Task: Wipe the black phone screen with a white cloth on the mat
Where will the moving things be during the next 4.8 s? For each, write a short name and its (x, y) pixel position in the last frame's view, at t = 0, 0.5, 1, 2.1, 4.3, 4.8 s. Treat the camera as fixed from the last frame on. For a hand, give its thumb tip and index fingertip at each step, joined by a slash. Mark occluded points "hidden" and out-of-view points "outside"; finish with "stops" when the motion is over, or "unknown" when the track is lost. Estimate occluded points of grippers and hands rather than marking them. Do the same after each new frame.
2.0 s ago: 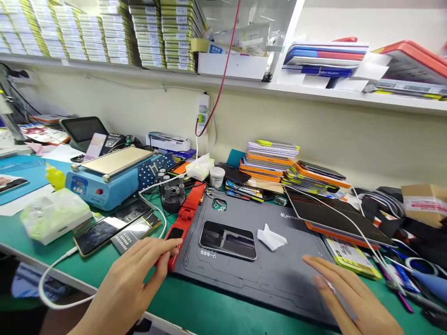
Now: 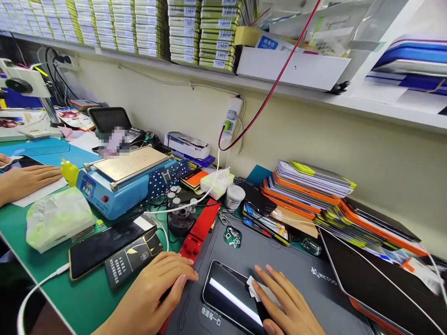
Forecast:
white cloth: hidden (232, 271) (267, 308) (251, 326) outside (279, 334)
left hand: (185, 277)/(197, 281) (184, 275)/(197, 279) (182, 272)/(195, 277) (174, 273)/(176, 295) outside/(294, 327) outside/(275, 295)

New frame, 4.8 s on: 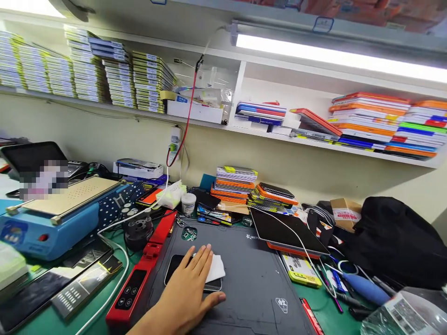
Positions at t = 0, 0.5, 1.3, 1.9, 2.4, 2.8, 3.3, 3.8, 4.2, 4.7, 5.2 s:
white cloth: (214, 268) (218, 272) (206, 279) (184, 261) (185, 260) (198, 263) (214, 268) (200, 263) (182, 264) (211, 269) (195, 272)
thin silver stick tool: hidden (251, 223) (233, 230) stops
left hand: (220, 299)/(217, 254) (230, 307)/(222, 259) outside/(213, 270) (202, 304)/(186, 255) (205, 301)/(190, 254) (219, 312)/(202, 259) (242, 326)/(218, 264) (216, 311)/(201, 259) (197, 298)/(180, 254) (242, 312)/(212, 256) (206, 299)/(194, 261)

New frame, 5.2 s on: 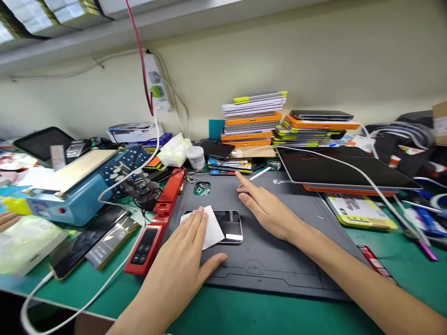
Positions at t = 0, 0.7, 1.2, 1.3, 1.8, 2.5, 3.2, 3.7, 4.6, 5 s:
white cloth: (207, 228) (237, 224) (192, 236) (192, 223) (223, 222) (198, 217) (215, 239) (200, 220) (234, 216) (232, 231)
left hand: (222, 255)/(206, 216) (285, 269)/(241, 211) (208, 260)/(190, 217) (210, 245)/(192, 210) (270, 266)/(220, 214) (226, 247)/(195, 207) (244, 299)/(220, 225) (217, 254)/(203, 207) (251, 227)/(247, 209) (235, 241)/(233, 222)

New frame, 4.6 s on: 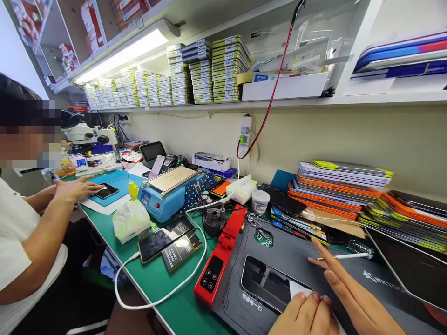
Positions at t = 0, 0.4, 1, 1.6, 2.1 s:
white cloth: (307, 300) (310, 321) (309, 330) (278, 301) (261, 294)
thin silver stick tool: (338, 258) (345, 258) (351, 259) (347, 259) (355, 265)
left hand: (339, 334)/(326, 300) outside/(310, 308) outside/(311, 309) outside/(284, 284) outside/(274, 280)
right hand: (324, 268)/(315, 241) (327, 268)/(318, 243) (337, 267)/(323, 243) (332, 272)/(320, 243) (336, 284)/(325, 246)

